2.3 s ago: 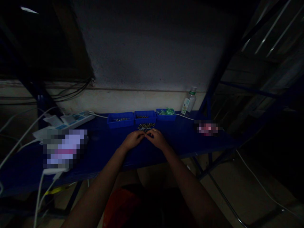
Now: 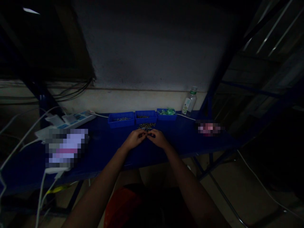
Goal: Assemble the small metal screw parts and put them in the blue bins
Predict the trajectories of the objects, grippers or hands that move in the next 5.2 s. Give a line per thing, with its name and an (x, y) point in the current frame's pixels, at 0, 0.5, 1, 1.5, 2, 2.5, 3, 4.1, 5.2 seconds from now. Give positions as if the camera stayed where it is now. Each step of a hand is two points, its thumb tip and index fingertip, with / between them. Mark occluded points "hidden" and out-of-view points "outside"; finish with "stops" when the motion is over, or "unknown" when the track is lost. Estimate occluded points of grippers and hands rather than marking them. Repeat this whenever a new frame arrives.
small metal screw parts: (146, 133) (147, 133) (146, 132) (146, 133) (138, 118) hidden hidden hidden hidden
left hand: (147, 136)/(148, 135) (147, 135)/(149, 135) (146, 135)/(147, 136) (145, 134)/(146, 135) (138, 117)/(138, 117) (140, 127)/(141, 126) (142, 135)/(142, 135) (144, 137)/(145, 137) (145, 135)/(145, 137)

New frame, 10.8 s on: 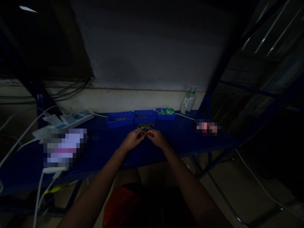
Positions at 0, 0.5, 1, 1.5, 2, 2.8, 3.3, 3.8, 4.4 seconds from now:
small metal screw parts: (146, 133) (146, 133) (145, 134) (145, 133) (146, 133) (146, 132) (145, 132) (143, 130) (141, 117)
left hand: (146, 135)/(146, 134) (146, 135)/(147, 134) (144, 137)/(145, 136) (144, 136)/(144, 135) (146, 135)/(147, 132) (146, 135)/(147, 133) (145, 134)/(146, 132) (144, 131)/(144, 132) (142, 118)/(139, 117)

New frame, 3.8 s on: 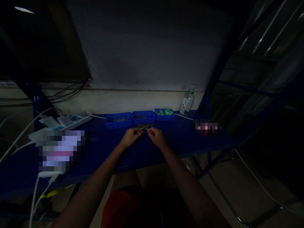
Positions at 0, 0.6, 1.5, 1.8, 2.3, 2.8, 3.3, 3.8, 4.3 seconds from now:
small metal screw parts: (142, 131) (140, 119) hidden hidden hidden hidden hidden hidden hidden
left hand: (143, 132)/(143, 133) (141, 119)/(138, 118) (139, 138)/(140, 139) (140, 139)/(141, 138) (142, 140)/(142, 139) (139, 140)/(141, 140) (140, 139)/(141, 140) stops
right hand: (149, 132)/(148, 133) (146, 137)/(142, 132) (148, 137)/(142, 132) (147, 137)/(143, 136) (145, 139)/(143, 139) (147, 136)/(148, 134) (143, 138)/(143, 139) stops

